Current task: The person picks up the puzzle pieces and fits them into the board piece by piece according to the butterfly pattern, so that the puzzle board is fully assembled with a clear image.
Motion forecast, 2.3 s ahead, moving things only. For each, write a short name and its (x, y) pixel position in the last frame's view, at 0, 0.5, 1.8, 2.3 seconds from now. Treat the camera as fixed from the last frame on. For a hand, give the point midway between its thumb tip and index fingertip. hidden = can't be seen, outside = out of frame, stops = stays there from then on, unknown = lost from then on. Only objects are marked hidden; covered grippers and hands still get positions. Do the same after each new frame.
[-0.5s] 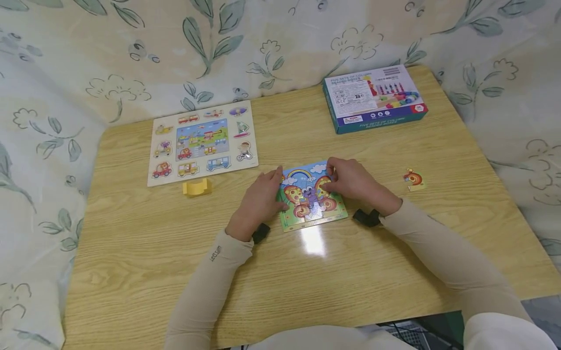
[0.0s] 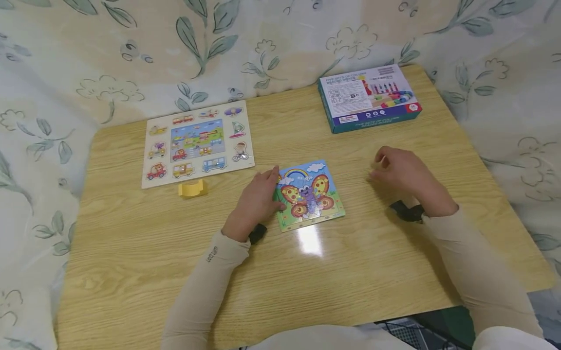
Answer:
orange butterfly-wing puzzle piece: (409, 177) (409, 176) (344, 188) hidden
right hand: (376, 170) (411, 182) (341, 189) unknown

